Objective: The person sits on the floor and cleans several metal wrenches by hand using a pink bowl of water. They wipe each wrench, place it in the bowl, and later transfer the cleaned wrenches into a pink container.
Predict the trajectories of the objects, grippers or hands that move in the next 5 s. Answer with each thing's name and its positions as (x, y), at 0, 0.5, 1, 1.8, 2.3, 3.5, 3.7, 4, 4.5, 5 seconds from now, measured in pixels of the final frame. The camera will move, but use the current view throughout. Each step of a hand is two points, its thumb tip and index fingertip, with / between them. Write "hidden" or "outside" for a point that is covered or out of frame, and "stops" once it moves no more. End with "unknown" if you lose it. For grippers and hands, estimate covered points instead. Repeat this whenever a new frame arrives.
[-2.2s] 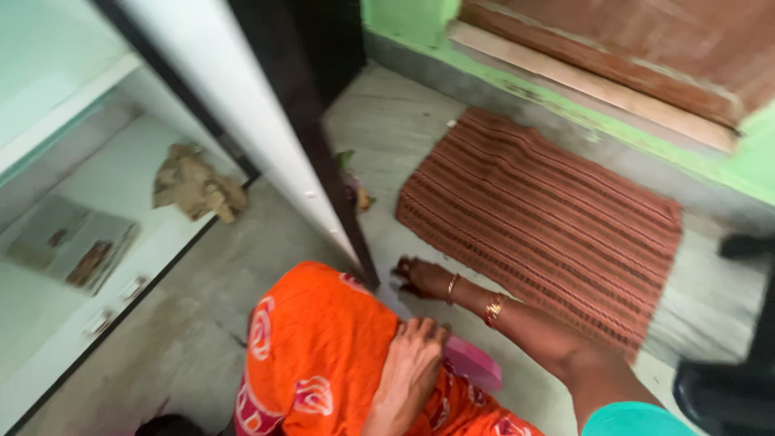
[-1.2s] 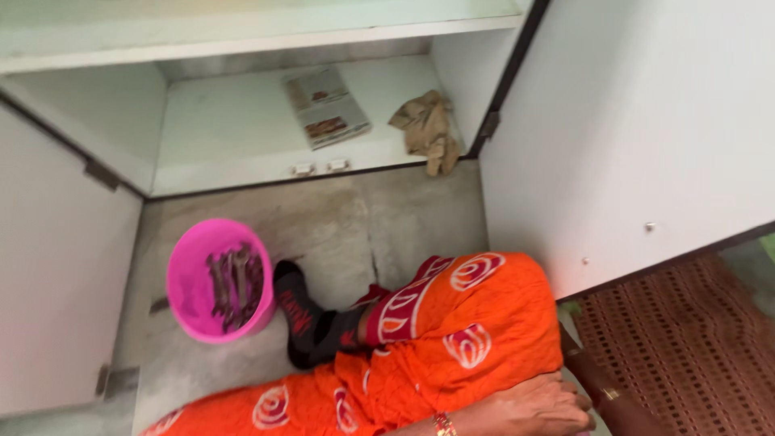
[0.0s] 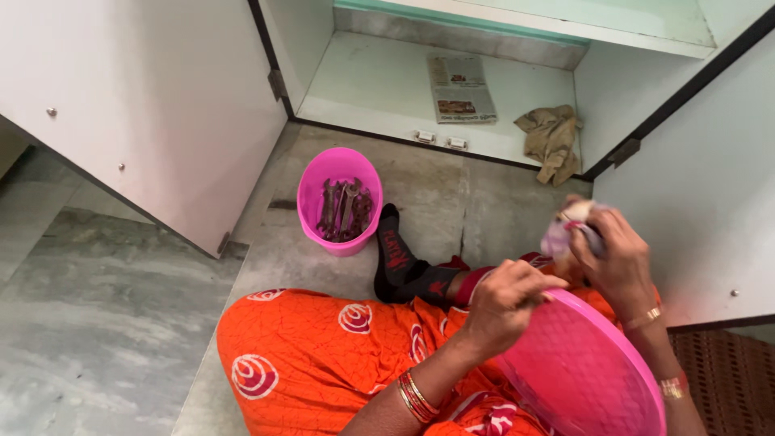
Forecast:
pink plastic bowl: (339, 201) (339, 201) (339, 201) (339, 201) (339, 201) (346, 208) (344, 209) (337, 210) (306, 217) (311, 213)
translucent pink lid: (579, 369) (488, 316) (479, 224) (451, 217) (438, 221) (433, 215) stops
colorful patterned cloth: (572, 234) (503, 200) stops
left hand: (542, 293)/(563, 284) (437, 246)/(441, 238) (419, 260)/(421, 253) (475, 293)/(465, 276) (355, 232)/(353, 225) (336, 246)/(323, 245) (334, 249)/(321, 247) (324, 251)/(313, 249) (288, 255)/(275, 250) (285, 251)/(276, 242)
right hand: (571, 229)/(580, 218) (511, 259)/(488, 260) (511, 208)/(516, 185) (480, 215)/(492, 199) (453, 220)/(463, 201) (380, 241)/(379, 217) (377, 240)/(378, 213) (370, 221)/(363, 210) (363, 221)/(355, 216) (324, 262)/(327, 254)

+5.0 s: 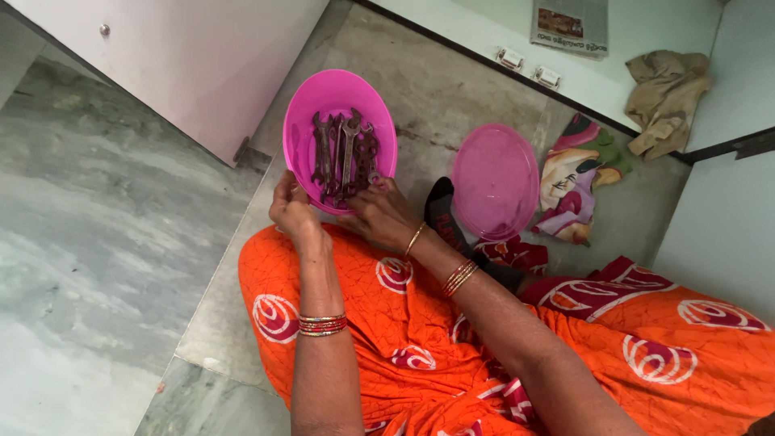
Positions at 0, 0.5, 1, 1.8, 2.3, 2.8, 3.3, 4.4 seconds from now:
pink plastic bowl: (339, 142) (356, 157) (369, 169) (365, 169) (362, 168) (372, 165) stops
large bunch of metal wrenches: (350, 155) (350, 155) (350, 155) (351, 177) (356, 176) (355, 174) (365, 167) (366, 156)
left hand: (300, 185)/(291, 171) (315, 185)/(308, 174) (327, 185)/(325, 180) (327, 185)/(324, 178) (325, 185)/(322, 177) (351, 178)/(346, 160) (365, 179)/(354, 157) (363, 172)/(363, 157)
right hand: (346, 215)/(351, 205) (366, 233)/(372, 226) (370, 208)/(377, 204) (368, 183)/(374, 182) (374, 174)/(379, 171) (379, 184)/(385, 181) (375, 181)/(382, 181) (368, 182)/(359, 174)

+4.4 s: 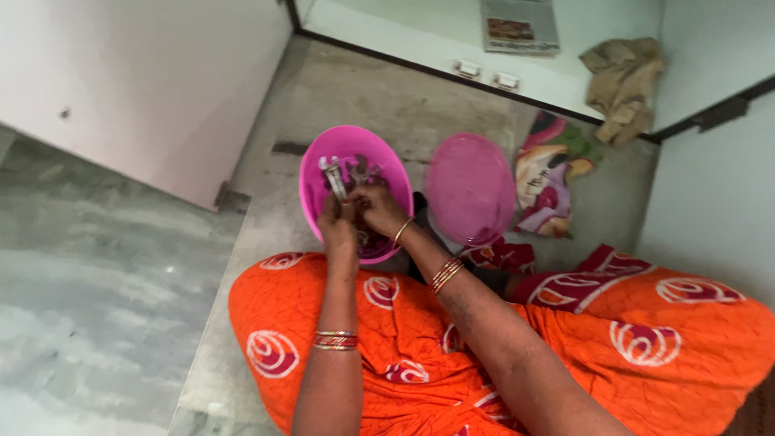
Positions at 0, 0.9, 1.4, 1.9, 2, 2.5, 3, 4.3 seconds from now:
large bunch of metal wrenches: (345, 196) (345, 195) (353, 188) (348, 199) (351, 200) (363, 195) (363, 199) (358, 189)
left hand: (349, 202)/(348, 188) (345, 204)/(348, 195) (348, 187)/(352, 171) (344, 192)/(346, 176) (344, 195)/(346, 179) (355, 199)/(358, 189) (360, 203)/(360, 196) (351, 196)/(349, 180)
right hand: (356, 210)/(347, 203) (355, 212)/(347, 201) (360, 193)/(347, 174) (365, 181)/(361, 177) (369, 189)/(371, 177) (374, 189)/(384, 177) (374, 186)/(375, 182) (360, 199)/(364, 187)

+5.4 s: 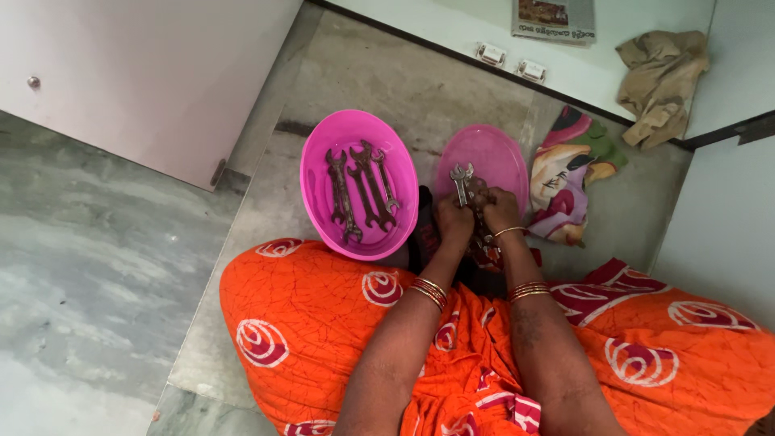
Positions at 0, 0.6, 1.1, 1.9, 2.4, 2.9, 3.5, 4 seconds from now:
small bunch of metal wrenches: (341, 195) (341, 195) (341, 195) (346, 177) (349, 170) (348, 182) (346, 177) (348, 174)
left hand: (464, 206)/(466, 193) (466, 212)/(462, 201) (463, 211)/(465, 195) (331, 160)/(326, 153) (339, 158)/(329, 148) (347, 162)/(347, 156) (335, 159)/(338, 159) (342, 165)/(344, 165)
right hand: (478, 198)/(478, 194) (470, 198)/(479, 196) (466, 185)/(468, 174) (345, 187)/(356, 181) (347, 187)/(351, 187) (339, 202)/(341, 198) (348, 195)/(350, 191) (346, 196)/(349, 196)

